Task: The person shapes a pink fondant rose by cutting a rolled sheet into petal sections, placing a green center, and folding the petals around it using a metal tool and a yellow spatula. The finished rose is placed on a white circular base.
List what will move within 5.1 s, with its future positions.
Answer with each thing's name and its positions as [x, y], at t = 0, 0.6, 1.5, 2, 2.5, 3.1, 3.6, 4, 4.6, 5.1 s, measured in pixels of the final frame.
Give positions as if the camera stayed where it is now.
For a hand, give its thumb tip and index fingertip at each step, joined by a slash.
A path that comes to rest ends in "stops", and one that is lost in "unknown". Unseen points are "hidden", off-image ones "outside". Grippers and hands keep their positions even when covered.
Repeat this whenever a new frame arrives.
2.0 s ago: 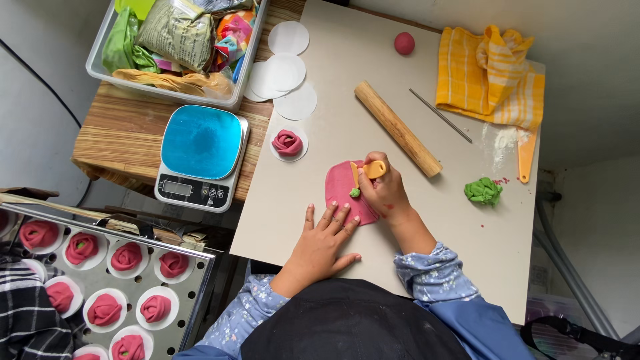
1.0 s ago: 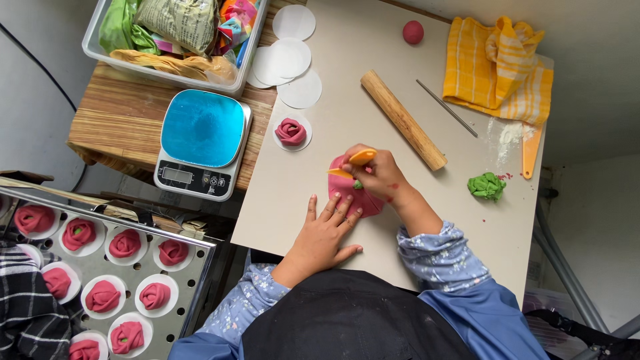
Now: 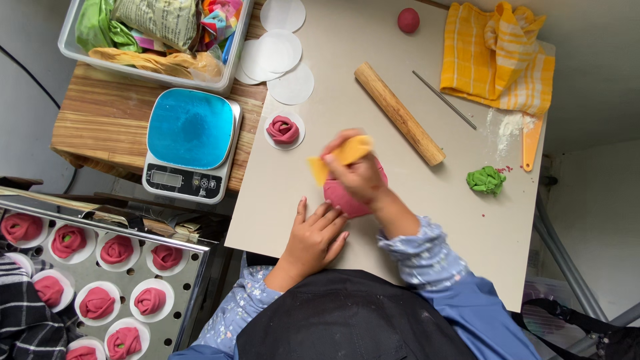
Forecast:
yellow plastic spatula: [339, 158] [367, 195] [338, 244] [457, 219] [462, 222] stops
thin metal rod: [444, 100] [444, 100] [444, 100] [444, 100] [443, 101] [381, 194] [366, 195] [370, 204] [366, 209] [369, 217]
left hand: [349, 233]/[349, 216] [336, 224]/[340, 213] [312, 213]/[321, 213] [327, 217]/[334, 212] [328, 218]/[336, 215] [332, 223]/[324, 199] [362, 223]/[343, 182] [354, 236]/[343, 198] [361, 237]/[343, 192] [360, 256]/[344, 209]
right hand: [326, 152]/[327, 149] [359, 189]/[378, 187] [324, 236]/[337, 236] [412, 248]/[434, 217] [455, 121]/[465, 118] [407, 197]/[408, 194] [368, 210]/[376, 180] [359, 234]/[374, 198] [354, 231]/[373, 189] [356, 250]/[372, 211]

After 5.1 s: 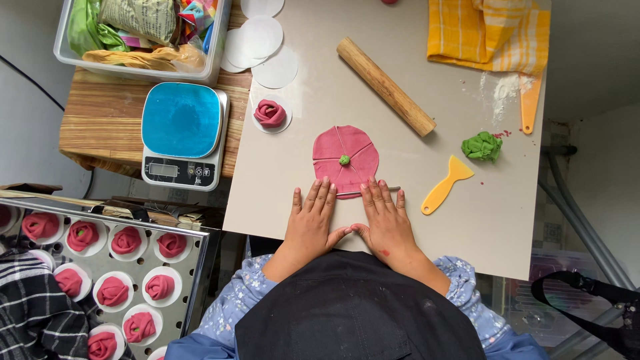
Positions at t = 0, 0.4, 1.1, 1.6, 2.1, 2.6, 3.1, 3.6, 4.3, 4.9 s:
thin metal rod: [358, 192] [359, 200] [344, 170] [336, 171] [332, 176] [321, 175] [314, 180] [303, 202] [355, 170] [360, 157]
left hand: [352, 232]/[334, 187] [346, 239]/[336, 200] [323, 171]/[331, 139] [315, 178]/[329, 146] [310, 183]/[324, 152] [300, 189]/[315, 158] [297, 186]/[308, 163] [286, 191]/[291, 183] [343, 202]/[346, 189] [370, 217]/[351, 174]
right hand: [350, 228]/[363, 187] [356, 237]/[365, 201] [356, 181]/[357, 171] [346, 199]/[343, 176] [327, 213]/[344, 171] [312, 233]/[329, 185] [306, 247]/[318, 196] [316, 236]/[311, 212] [360, 143]/[364, 146] [373, 169]/[349, 150]

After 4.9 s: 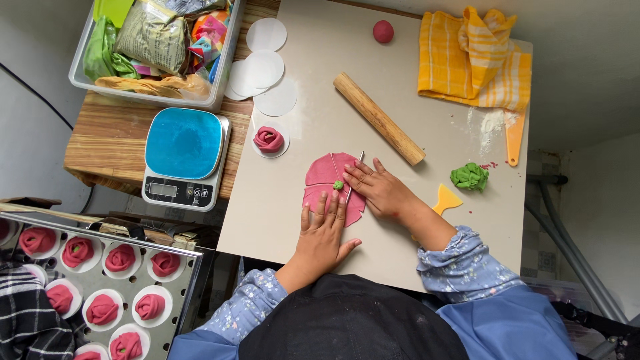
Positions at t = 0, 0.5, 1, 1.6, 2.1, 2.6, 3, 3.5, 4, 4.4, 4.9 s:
thin metal rod: [352, 183] [360, 186] [363, 189] [368, 195] [373, 200] [375, 213] [340, 171] [348, 172] [345, 164] [345, 157] [348, 148]
left hand: [362, 241]/[344, 199] [371, 255]/[358, 207] [376, 265]/[365, 209] [374, 263]/[372, 215] [374, 269]/[373, 219] [362, 251]/[370, 220] [333, 190]/[327, 157] [343, 196]/[329, 158] [351, 200]/[334, 163] [352, 183]/[337, 151] [348, 152]/[338, 131]
right hand: [366, 194]/[343, 176] [369, 214]/[357, 183] [370, 216]/[365, 186] [372, 224]/[367, 187] [375, 225]/[374, 195] [383, 207]/[384, 205] [355, 177]/[353, 172] [345, 190]/[356, 164] [345, 197]/[352, 167] [347, 181]/[354, 154] [359, 152]/[361, 140]

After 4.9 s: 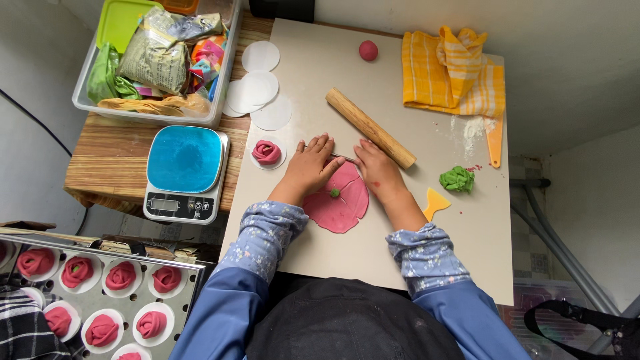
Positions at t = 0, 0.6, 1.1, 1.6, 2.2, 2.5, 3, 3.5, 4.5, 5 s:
thin metal rod: [343, 157] [331, 172] [329, 179] [320, 176] [315, 174] [310, 171] [306, 169] [305, 163] [287, 153] [287, 153]
left hand: [344, 159]/[333, 141] [306, 193]/[317, 180] [345, 233]/[320, 199] [339, 226]/[307, 191] [338, 226]/[305, 192] [329, 219]/[297, 187] [324, 212]/[292, 181] [318, 204]/[282, 176] [319, 205]/[291, 178] [324, 211]/[303, 179]
right hand: [353, 160]/[354, 149] [340, 161]/[345, 159] [343, 189]/[331, 174] [323, 186]/[317, 165] [313, 189]/[308, 164] [306, 183]/[302, 159] [297, 174]/[293, 153] [287, 167]/[287, 148] [337, 161]/[337, 153] [416, 230]/[415, 221]

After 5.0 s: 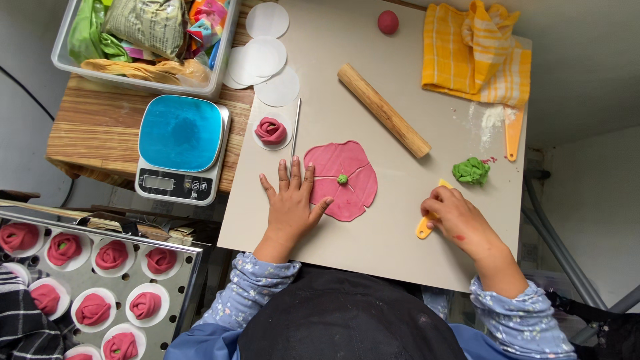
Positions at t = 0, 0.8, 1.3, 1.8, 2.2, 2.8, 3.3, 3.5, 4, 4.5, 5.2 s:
yellow plastic spatula: [433, 209] [418, 186] [371, 163] [391, 149] [353, 151] [354, 151] [344, 138] [339, 132] [337, 120] [403, 186] [411, 188]
left hand: [332, 200]/[311, 165] [328, 196]/[308, 168] [327, 196]/[308, 169] [327, 196]/[308, 169] [327, 196]/[308, 169] [327, 196]/[308, 170] [327, 196]/[307, 170] [326, 196]/[307, 169] [327, 196]/[308, 169] [328, 196]/[307, 168] [314, 194]/[317, 187]
right hand: [427, 224]/[426, 214] [409, 189]/[416, 186] [370, 161]/[374, 159] [389, 146]/[394, 141] [355, 149]/[368, 135] [355, 147]/[368, 138] [348, 132]/[354, 123] [343, 125]/[346, 115] [339, 118]/[349, 112] [399, 205]/[400, 202] [413, 213]/[430, 207]

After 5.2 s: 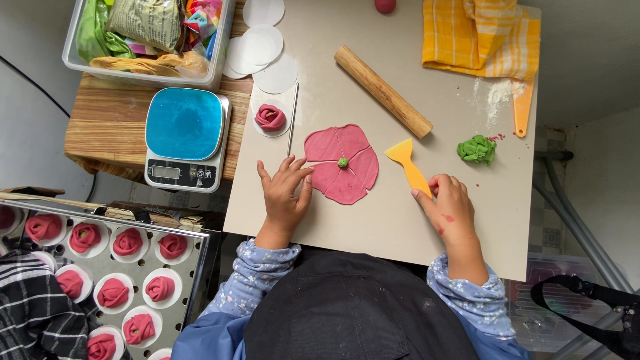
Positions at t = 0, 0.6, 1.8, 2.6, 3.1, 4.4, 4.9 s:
yellow plastic spatula: [411, 169] [352, 168] [339, 171] [339, 176] [332, 185] [375, 179] [363, 183]
left hand: [311, 178]/[315, 171] [296, 172]/[306, 167] stops
right hand: [414, 195]/[432, 189] [366, 164]/[370, 155] [343, 164]/[343, 160] [344, 170]/[347, 167] [332, 186]/[335, 180] [386, 167]/[387, 164] [365, 174]/[367, 170]

